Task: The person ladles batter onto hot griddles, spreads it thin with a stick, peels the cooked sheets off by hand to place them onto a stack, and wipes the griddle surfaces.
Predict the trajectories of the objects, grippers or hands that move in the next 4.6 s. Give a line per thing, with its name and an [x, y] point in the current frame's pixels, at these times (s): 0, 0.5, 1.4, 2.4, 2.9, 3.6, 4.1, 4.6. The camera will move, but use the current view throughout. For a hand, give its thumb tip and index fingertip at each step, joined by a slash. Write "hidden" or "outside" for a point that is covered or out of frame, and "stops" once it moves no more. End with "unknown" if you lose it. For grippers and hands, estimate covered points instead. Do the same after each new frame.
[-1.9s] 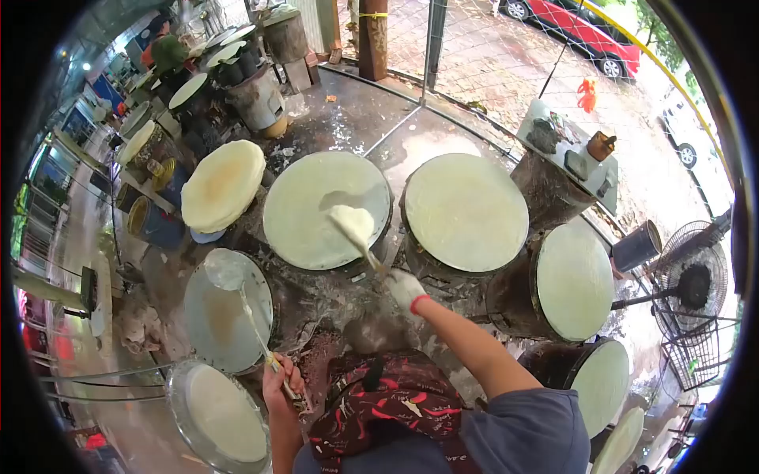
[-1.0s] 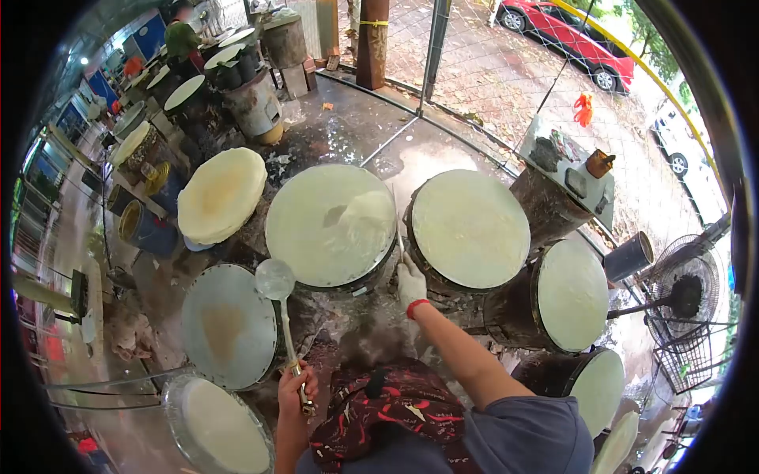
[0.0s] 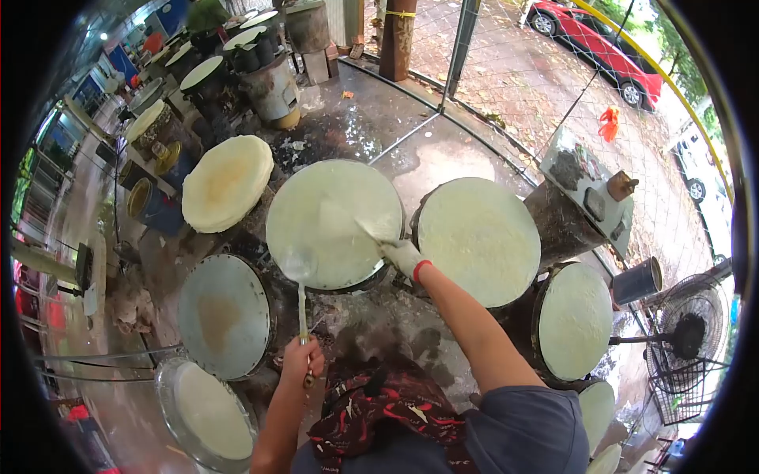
metal ladle: [301, 302] [306, 282] [208, 355] [181, 310] [172, 325] [172, 365] [160, 396] [189, 434]
long flat spreading stick: [382, 244] [361, 282] [313, 248] [236, 323] [225, 314] [214, 322] [211, 302] [209, 321]
left hand: [314, 341]/[313, 339] [318, 317]/[320, 313] [240, 400]/[239, 394] [190, 346]/[185, 338] [181, 367]/[171, 349] [182, 406]/[174, 393] [182, 412]/[183, 407] [213, 441]/[211, 439]
right hand: [383, 247]/[381, 243] [378, 299]/[373, 290] [327, 257]/[321, 249] [239, 337]/[245, 328] [228, 323]/[233, 319] [217, 326]/[219, 321] [210, 306]/[210, 304] [211, 315]/[216, 314]

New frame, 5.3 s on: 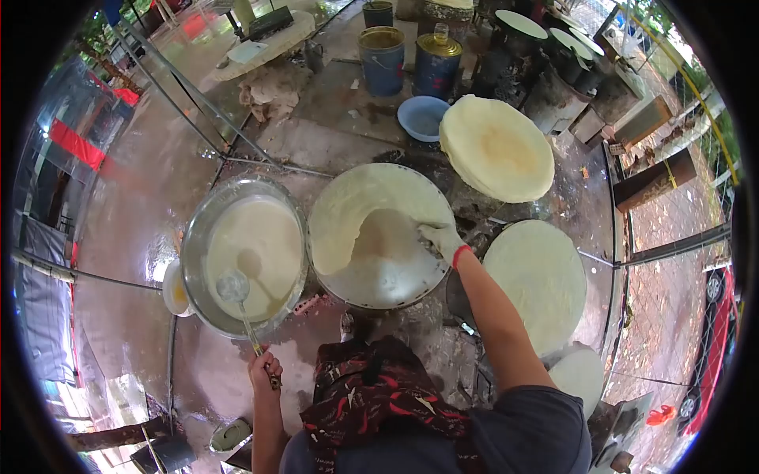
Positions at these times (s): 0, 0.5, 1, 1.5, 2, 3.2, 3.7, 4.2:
metal ladle: [247, 322] [239, 324] [199, 323] [195, 329] [210, 339] [303, 352] [276, 333] [274, 325]
long flat spreading stick: [425, 235] [389, 283] [304, 303] [325, 321] [328, 346] [434, 328] [432, 294] [419, 319]
left hand: [266, 353]/[266, 346] [251, 356]/[253, 349] [200, 357]/[206, 350] [195, 363]/[199, 357] [214, 371]/[216, 372] [301, 394]/[304, 388] [271, 375]/[274, 369] [267, 367]/[269, 361]
right hand: [419, 228]/[416, 228] [407, 291]/[402, 286] [300, 314]/[304, 306] [310, 329]/[314, 324] [325, 361]/[327, 356] [434, 350]/[433, 341] [423, 312]/[427, 300] [409, 343]/[414, 333]

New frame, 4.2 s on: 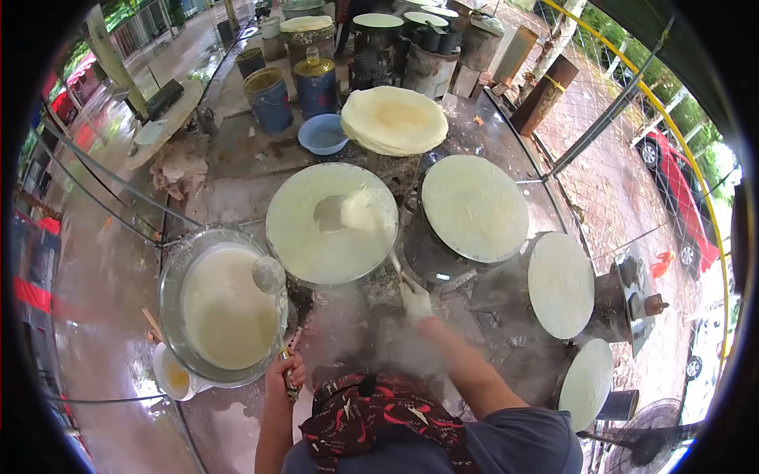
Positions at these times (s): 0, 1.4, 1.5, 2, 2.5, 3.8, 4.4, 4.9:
metal ladle: [279, 314] [313, 266] [303, 266] [276, 296] [483, 410] [544, 466] [544, 466] outside
long flat spreading stick: [396, 263] [356, 281] [351, 278] [374, 269] [525, 432] outside outside outside
thin round pancake sheet: [553, 472] [553, 472] [553, 472] [553, 472] [553, 472] [553, 472] outside outside
left hand: [290, 359]/[289, 353] [331, 300]/[328, 302] [321, 296]/[320, 300] [294, 336]/[291, 340] [455, 435]/[455, 434] [529, 472]/[529, 473] [530, 473]/[530, 473] outside
right hand: [399, 287]/[398, 279] [363, 295]/[360, 288] [359, 290]/[355, 284] [360, 298]/[362, 288] [508, 442]/[504, 439] outside outside outside

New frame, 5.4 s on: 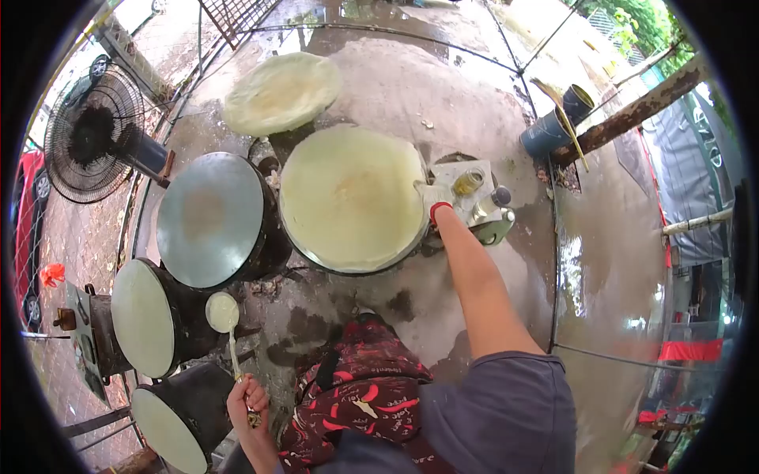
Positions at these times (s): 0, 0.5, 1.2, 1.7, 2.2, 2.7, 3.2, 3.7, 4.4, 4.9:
metal ladle: [232, 350] [235, 363] [226, 382] [219, 350] [218, 357] outside outside outside outside [360, 434]
long flat spreading stick: [428, 187] [424, 210] [338, 54] [227, 34] [276, 119] [231, 337] outside outside outside [404, 344]
thin round pancake sheet: [352, 197] [351, 193] [306, 132] [279, 94] stops
left hand: [242, 380]/[246, 377] [247, 389]/[248, 392] [243, 404]/[245, 403] [239, 370]/[241, 370] [240, 374]/[246, 377] outside outside/[480, 472] outside outside [408, 442]/[405, 443]
right hand: [420, 183]/[426, 187] [408, 209]/[413, 212] [312, 79]/[318, 77] [245, 32]/[246, 30] [287, 114]/[287, 112] [246, 324]/[225, 325] outside outside outside [432, 325]/[411, 328]

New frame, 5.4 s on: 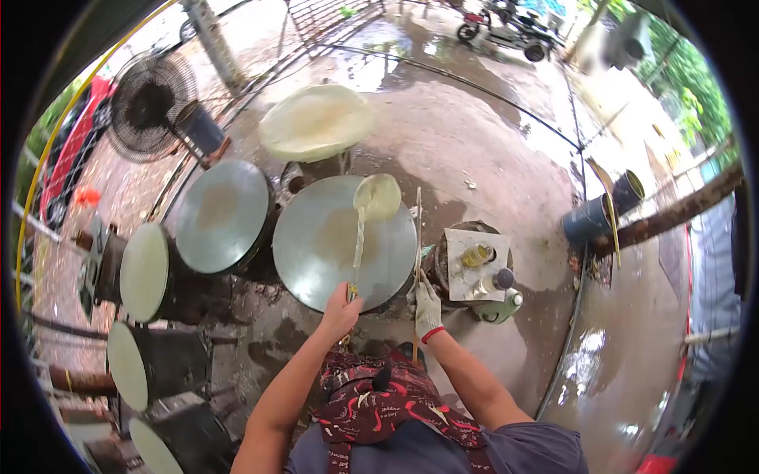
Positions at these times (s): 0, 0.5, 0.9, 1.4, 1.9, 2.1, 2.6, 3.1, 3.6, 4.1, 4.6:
metal ladle: [359, 243] [339, 217] [313, 211] [285, 221] [251, 244] [239, 237] [235, 274] [287, 309] [306, 326] [282, 330] [138, 374]
long flat spreading stick: [417, 267] [389, 249] [383, 257] [344, 239] [345, 245] [342, 234] [353, 261] [386, 246] [370, 260] [380, 310] [314, 336]
left hand: [360, 300]/[356, 295] [316, 251]/[316, 243] [289, 245]/[289, 236] [255, 258]/[260, 239] [238, 294]/[237, 284] [245, 287]/[247, 283] [258, 318]/[256, 313] [296, 364]/[289, 354] [315, 382]/[308, 372] [283, 387]/[278, 375] [169, 417]/[171, 405]
right hand: [419, 284]/[420, 272] [385, 270]/[388, 263] [375, 272]/[381, 263] [345, 255]/[346, 248] [363, 258]/[362, 258] [352, 248]/[350, 242] [370, 261]/[365, 261] [391, 246]/[389, 249] [378, 257]/[374, 258] [385, 318]/[381, 313] [306, 345]/[310, 339]

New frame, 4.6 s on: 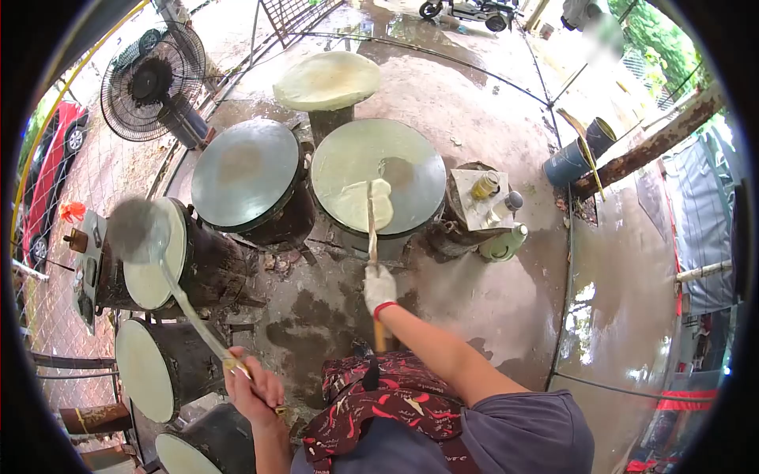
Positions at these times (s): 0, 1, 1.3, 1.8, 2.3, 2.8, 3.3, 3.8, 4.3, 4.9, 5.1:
metal ladle: [190, 310] [368, 291] [413, 269] [396, 257] [389, 264] [416, 254] [393, 223] [403, 200] [344, 199] [246, 145] [237, 143]
long flat spreading stick: [374, 255] [442, 228] [454, 212] [449, 184] [439, 202] [449, 174] [438, 198] [459, 202] [441, 187] [281, 170] [281, 169]
left hand: [240, 365]/[241, 345] [391, 337]/[393, 325] [437, 313]/[436, 303] [416, 301]/[416, 293] [396, 302]/[400, 298] [425, 291]/[428, 288] [412, 256]/[409, 255] [413, 240]/[416, 238] [355, 239]/[359, 232] [241, 173]/[242, 168] [227, 173]/[228, 167]
right hand: [368, 265]/[368, 262] [450, 242]/[446, 243] [464, 224]/[461, 226] [457, 194]/[454, 190] [439, 212]/[434, 208] [449, 183]/[443, 179] [451, 207]/[444, 206] [461, 212]/[453, 207] [444, 196]/[439, 190] [282, 184]/[288, 176] [279, 185]/[288, 176]

